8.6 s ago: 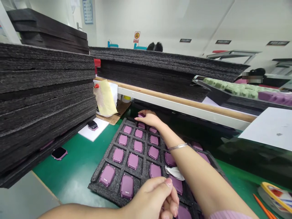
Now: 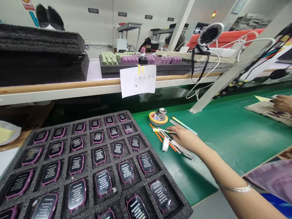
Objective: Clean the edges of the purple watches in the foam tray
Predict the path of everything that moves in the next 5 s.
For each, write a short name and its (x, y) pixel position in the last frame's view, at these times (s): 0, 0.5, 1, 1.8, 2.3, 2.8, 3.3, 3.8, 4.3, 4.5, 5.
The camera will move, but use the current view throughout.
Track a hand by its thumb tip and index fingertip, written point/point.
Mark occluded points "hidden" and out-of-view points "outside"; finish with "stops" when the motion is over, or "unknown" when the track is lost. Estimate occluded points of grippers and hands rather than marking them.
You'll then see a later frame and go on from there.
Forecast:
orange cleaning stick: (156, 132) (156, 132) (140, 118) (138, 107) (133, 107) (131, 107) (131, 107) (131, 107) (131, 107) (136, 107) (119, 110)
right hand: (169, 132)/(167, 130) (164, 131)/(166, 128) (134, 116)/(134, 112) (128, 105)/(127, 104) (123, 108)/(122, 107) (120, 110)/(120, 108) unknown

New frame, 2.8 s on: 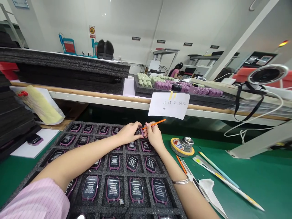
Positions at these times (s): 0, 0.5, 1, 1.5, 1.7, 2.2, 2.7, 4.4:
orange cleaning stick: (154, 124) (154, 124) (154, 124) (154, 124) (160, 125) (141, 122) (141, 123) (127, 120)

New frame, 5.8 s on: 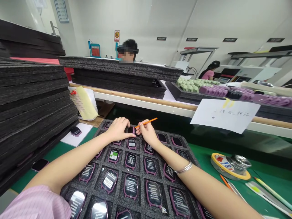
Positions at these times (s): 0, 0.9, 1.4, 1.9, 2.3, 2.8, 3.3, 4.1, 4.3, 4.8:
orange cleaning stick: (146, 123) (137, 120) (132, 119) (133, 119) (123, 117) (120, 118) (119, 121) (119, 125) (116, 126) (115, 127)
left hand: (135, 136)/(129, 128) (123, 131)/(122, 123) (122, 133)/(121, 123) (116, 129)/(112, 128) (110, 129)/(109, 126) (109, 129)/(107, 120) (109, 129)/(106, 121) (104, 140)/(104, 136) (104, 141)/(103, 136) (105, 140)/(102, 130)

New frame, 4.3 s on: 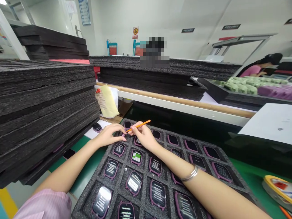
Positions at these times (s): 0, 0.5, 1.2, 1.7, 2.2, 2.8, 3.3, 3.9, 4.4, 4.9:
orange cleaning stick: (139, 126) (138, 127) (159, 130) (156, 131) (156, 131) (181, 135) (178, 140) (181, 143) (179, 142) (212, 137)
left hand: (126, 140)/(125, 134) (127, 139)/(124, 128) (146, 149)/(145, 144) (142, 145)/(142, 136) (142, 145)/(141, 133) (164, 157)/(163, 150) (162, 154)/(161, 147) (160, 154)/(159, 140) (159, 152)/(158, 140) (188, 167)/(186, 160)
right hand: (129, 125)/(128, 125) (128, 127)/(127, 126) (148, 128)/(146, 127) (145, 131)/(143, 131) (145, 131)/(143, 131) (168, 134)/(164, 132) (165, 137)/(164, 140) (168, 141)/(168, 144) (167, 139)/(166, 142) (195, 132)/(192, 133)

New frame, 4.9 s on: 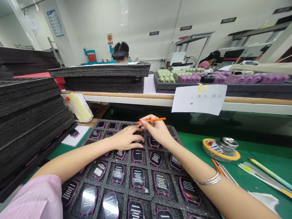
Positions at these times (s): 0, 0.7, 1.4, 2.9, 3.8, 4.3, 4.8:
orange cleaning stick: (152, 120) (153, 129) (151, 130) (170, 132) (201, 133) (195, 133) (190, 133)
purple watch: (171, 145) (171, 145) (171, 145) hidden (169, 144) (167, 141) (167, 140)
left hand: (142, 148)/(143, 143) (138, 144)/(138, 137) (139, 145)/(139, 134) (154, 147)/(154, 133) (175, 154)/(177, 148) (173, 147)/(172, 141) (173, 149)/(172, 136)
right hand: (140, 120)/(141, 121) (144, 127)/(146, 131) (142, 129)/(144, 132) (159, 130)/(160, 135) (189, 126)/(181, 129) (182, 129)/(177, 132) (176, 131)/(173, 132)

